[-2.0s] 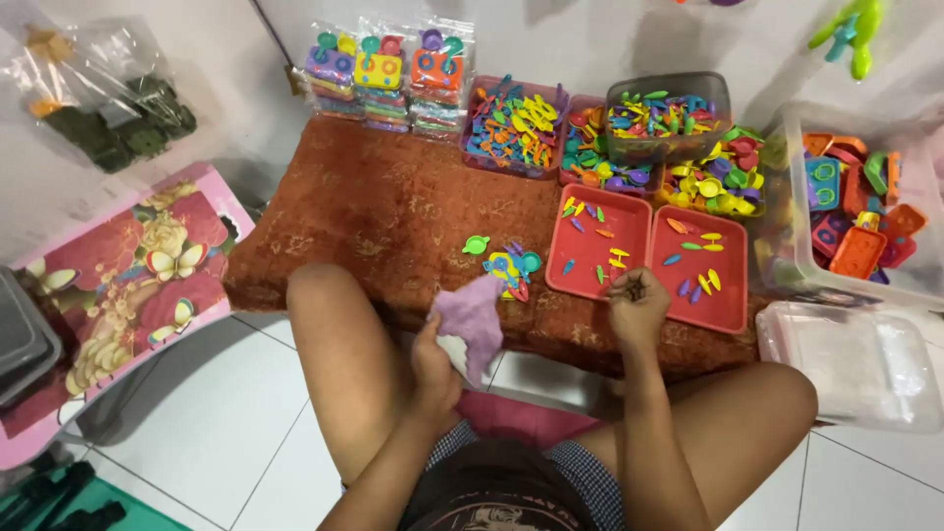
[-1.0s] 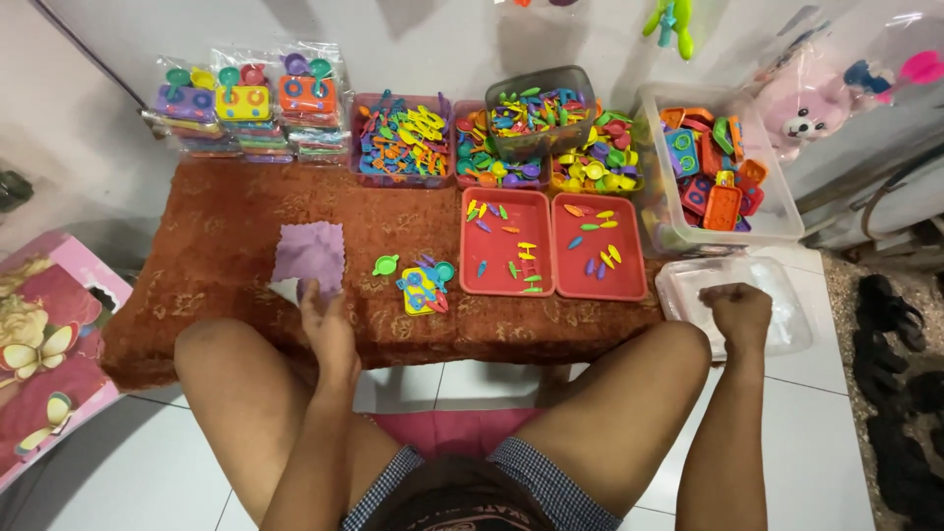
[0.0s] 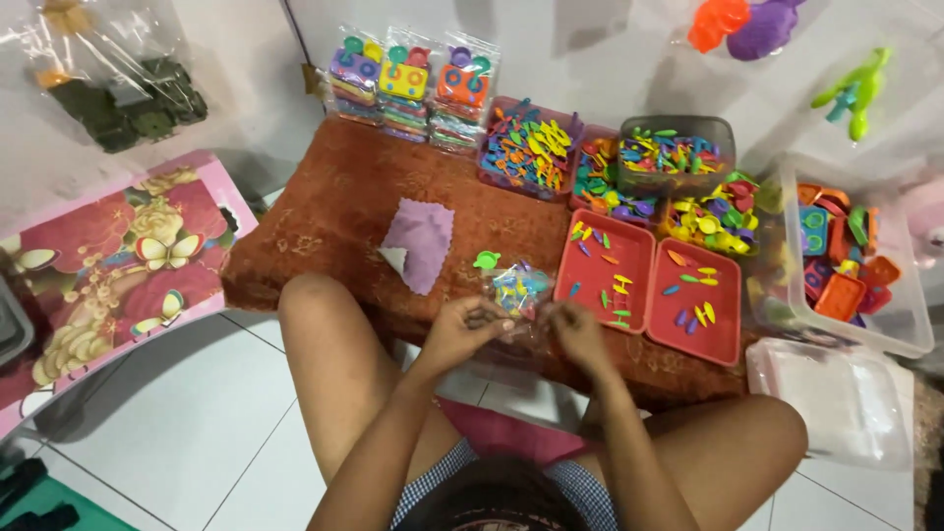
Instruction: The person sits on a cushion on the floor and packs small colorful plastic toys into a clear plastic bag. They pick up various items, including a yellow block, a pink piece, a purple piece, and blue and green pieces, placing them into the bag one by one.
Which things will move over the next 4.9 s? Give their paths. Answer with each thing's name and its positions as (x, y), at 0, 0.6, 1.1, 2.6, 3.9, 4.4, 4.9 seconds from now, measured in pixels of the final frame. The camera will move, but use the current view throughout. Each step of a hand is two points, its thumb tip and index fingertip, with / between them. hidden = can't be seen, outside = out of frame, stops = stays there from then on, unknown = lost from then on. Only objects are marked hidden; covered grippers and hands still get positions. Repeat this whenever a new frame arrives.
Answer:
clear plastic bag: (515, 305) (486, 297) (483, 299) (526, 339) (556, 319) (563, 329) (563, 333)
yellow toy stove block: (510, 292) (510, 292) (510, 292) (583, 286) (593, 313) (612, 337) (632, 299)
left hand: (512, 328)/(511, 313) (487, 300)/(482, 293) (491, 305)/(488, 289) (540, 320)/(545, 315) (570, 338)/(555, 274) (559, 322)/(553, 295) (568, 335)/(566, 327)
right hand: (548, 314)/(540, 316) (495, 297)/(529, 278) (493, 305)/(531, 270) (601, 261)/(591, 255) (569, 302)/(572, 298) (600, 325)/(600, 322) (644, 296)/(646, 270)

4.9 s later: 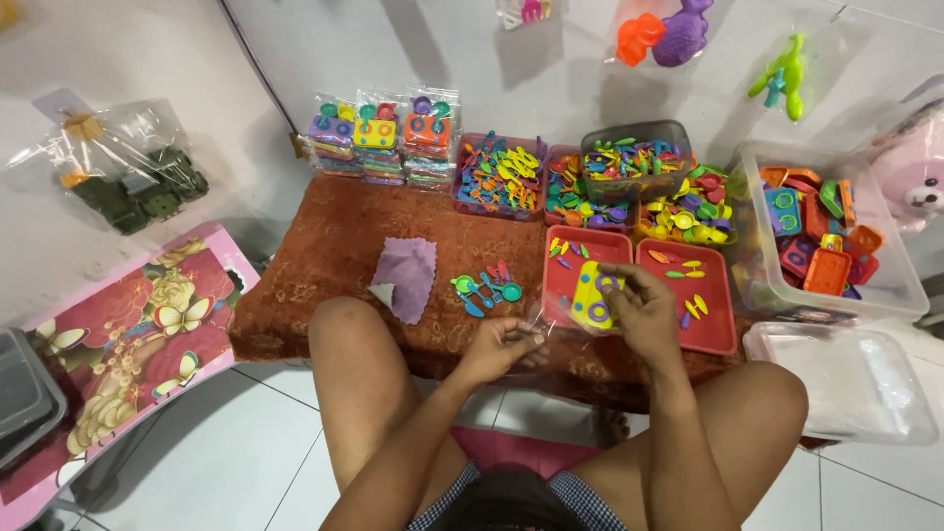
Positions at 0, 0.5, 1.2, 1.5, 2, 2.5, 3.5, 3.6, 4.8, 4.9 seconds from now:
yellow toy stove block: (596, 296) (578, 313) (579, 315) (588, 313) (579, 325) (569, 324) (570, 329) (564, 330) (543, 345) (539, 337)
left hand: (545, 341)/(544, 334) (548, 343)/(546, 340) (549, 346)/(548, 340) (547, 342)/(545, 339) (548, 348)/(549, 341) (548, 342)/(555, 341) (552, 343)/(556, 342) (552, 343)/(556, 341) (533, 315)/(539, 319) (525, 312)/(531, 318)
right hand: (607, 292)/(604, 268) (579, 303)/(589, 274) (584, 295)/(588, 277) (591, 291)/(596, 275) (575, 306)/(576, 289) (564, 305)/(564, 288) (562, 309)/(557, 295) (559, 311)/(556, 296) (542, 324)/(540, 295) (544, 323)/(550, 287)

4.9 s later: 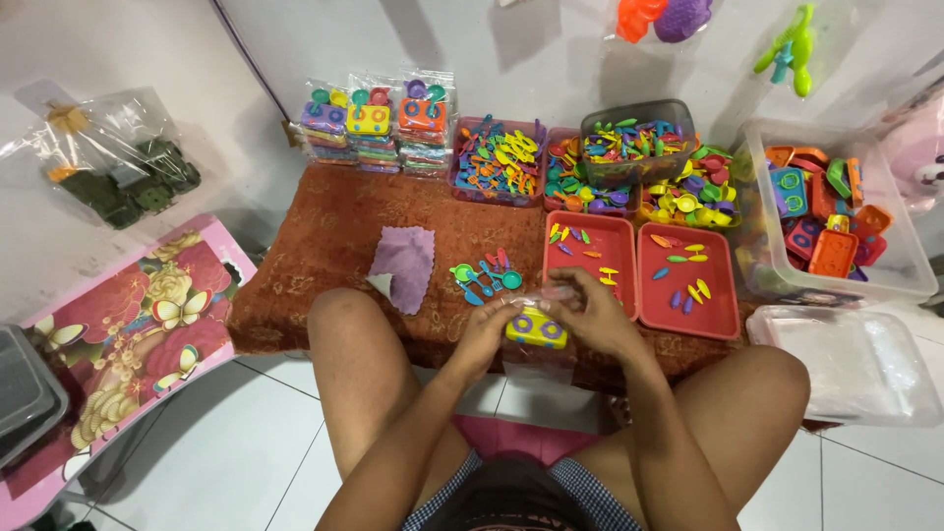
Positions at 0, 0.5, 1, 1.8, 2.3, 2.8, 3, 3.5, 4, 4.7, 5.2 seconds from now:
clear plastic bag: (538, 338) (524, 327) (540, 321) (562, 309) (538, 292) (466, 277) (459, 289) (467, 297) (502, 325) (534, 379) (539, 380)
yellow toy stove block: (537, 327) (529, 315) (537, 310) (546, 328) (539, 311) (482, 328) (476, 337) (483, 357) (499, 398) (511, 438) (515, 437)
pink toy piece: (497, 258) (497, 258) (497, 258) (497, 258) (497, 258) (497, 258) (497, 258) (504, 259) (578, 294) (558, 323) (549, 345)
left hand: (523, 302)/(529, 308) (522, 292)/(524, 293) (548, 329)/(537, 288) (549, 356)/(544, 319) (568, 369)/(524, 296) (450, 298)/(462, 279) (443, 299)/(460, 285) (453, 300)/(477, 294) (486, 328)/(511, 328) (524, 382)/(541, 377) (533, 392)/(549, 372)
right hand: (541, 313)/(547, 276) (525, 314)/(522, 302) (545, 296)/(547, 298) (581, 286)/(574, 293) (536, 282)/(532, 286) (521, 243)/(521, 238) (503, 257)/(503, 253) (513, 254)/(515, 245) (578, 290)/(587, 282) (565, 313)/(557, 309) (558, 345)/(537, 339)

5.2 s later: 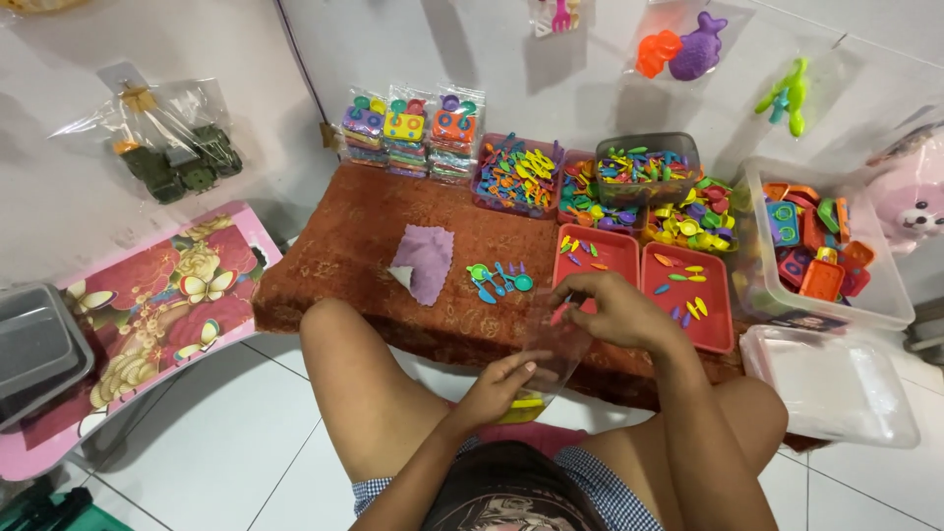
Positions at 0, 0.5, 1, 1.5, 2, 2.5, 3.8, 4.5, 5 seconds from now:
clear plastic bag: (546, 354) (547, 354) (545, 357) (544, 359) (549, 346) (544, 359) (546, 343) (548, 344) (543, 334)
yellow toy stove block: (519, 409) (529, 407) (529, 410) (535, 403) (538, 384) (538, 419) (534, 400) stops
pink toy piece: (561, 311) (555, 344) (547, 351) (548, 353) (551, 354) (555, 356) (539, 375) (536, 380) (536, 385)
left hand: (539, 367)/(553, 352) (534, 362)/(547, 334) (554, 375)/(556, 344) (556, 373)/(559, 363) (542, 366)/(539, 363) (560, 389)/(559, 366) (535, 394)/(538, 377) (523, 392)/(534, 373) (523, 388)/(535, 372)
right hand: (566, 319)/(548, 312) (576, 294)/(575, 266) (551, 347)/(561, 333) (559, 342)/(568, 327) (541, 350)/(556, 345) (559, 338)/(558, 331) (545, 358)/(548, 350) stops

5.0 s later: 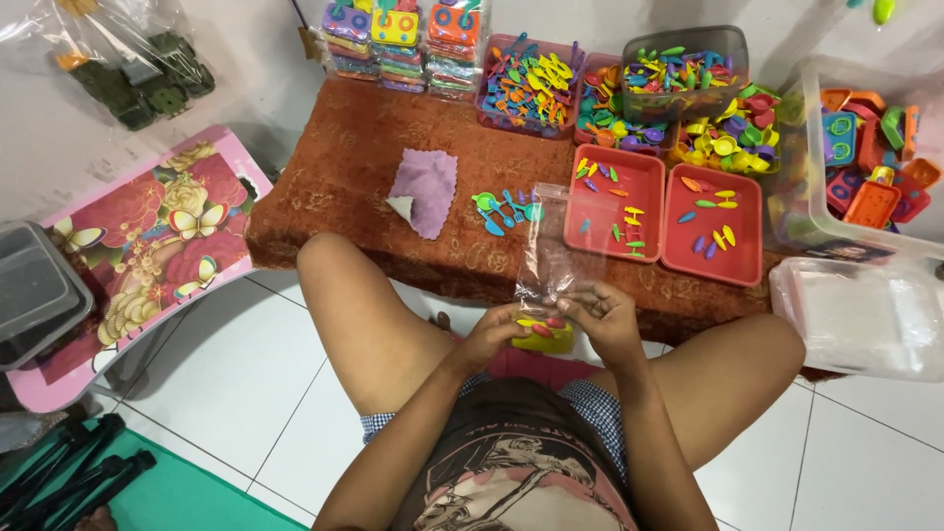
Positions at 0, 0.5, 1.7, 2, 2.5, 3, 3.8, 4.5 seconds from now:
clear plastic bag: (556, 270) (537, 260) (547, 259) (541, 257) (533, 273) (536, 276) (461, 276) (497, 290)
yellow toy stove block: (543, 335) (537, 326) (538, 321) (534, 321) (532, 319) (546, 321) (475, 303) (499, 331)
purple toy piece: (527, 196) (527, 196) (527, 196) (527, 196) (527, 196) (527, 196) (520, 197) (562, 213)
left hand: (533, 327)/(546, 309) (525, 320)/(538, 307) (537, 314)/(541, 301) (535, 311)/(539, 299) (537, 313)/(538, 301) (539, 316)/(538, 283) (459, 280)/(475, 273) (491, 297)/(505, 291)
right hand: (558, 302)/(563, 285) (552, 306)/(555, 295) (560, 298)/(566, 293) (547, 309)/(552, 296) (549, 301)/(552, 292) (550, 303)/(558, 296) (503, 195)/(526, 207) (571, 208)/(571, 195)

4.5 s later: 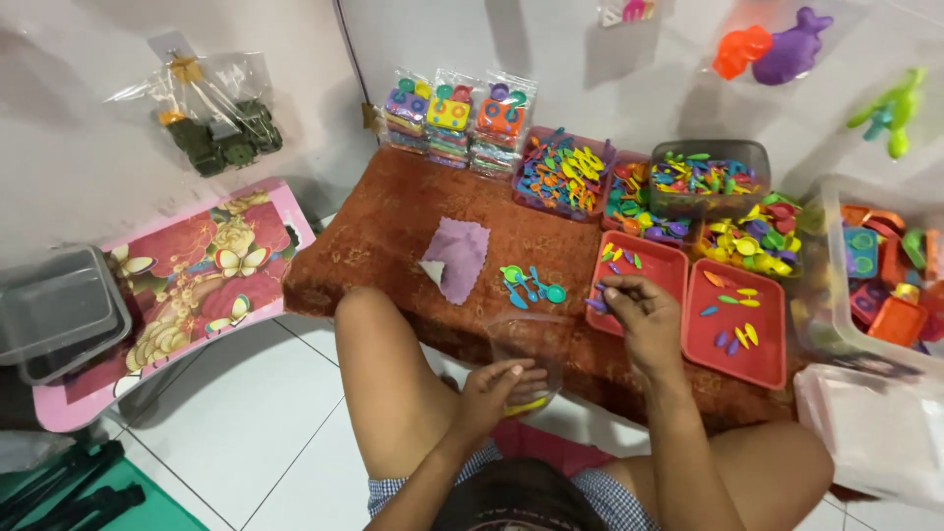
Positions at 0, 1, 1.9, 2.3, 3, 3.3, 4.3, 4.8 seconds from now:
clear plastic bag: (527, 363) (574, 394) (582, 395) (577, 398) (577, 382) (584, 396) (571, 372) (579, 369)
yellow toy stove block: (525, 404) (558, 435) (560, 440) (555, 452) (559, 443) (566, 452) (555, 432) (554, 431)
purple toy piece: (599, 298) (593, 360) (595, 371) (600, 368) (588, 370) (601, 390) (569, 395) (562, 397)
left hand: (521, 369)/(535, 365) (569, 392)/(581, 385) (574, 390)/(590, 389) (577, 397)/(592, 387) (566, 388)/(584, 370) (581, 404)/(595, 391) (560, 430)/(567, 416) (557, 424)/(562, 415)
right hand: (606, 292)/(607, 281) (587, 350)/(576, 342) (584, 377)/(576, 360) (598, 374)/(585, 354) (624, 356)/(634, 316) (606, 362)/(592, 353) (595, 365)/(588, 346) (567, 386)/(564, 370)

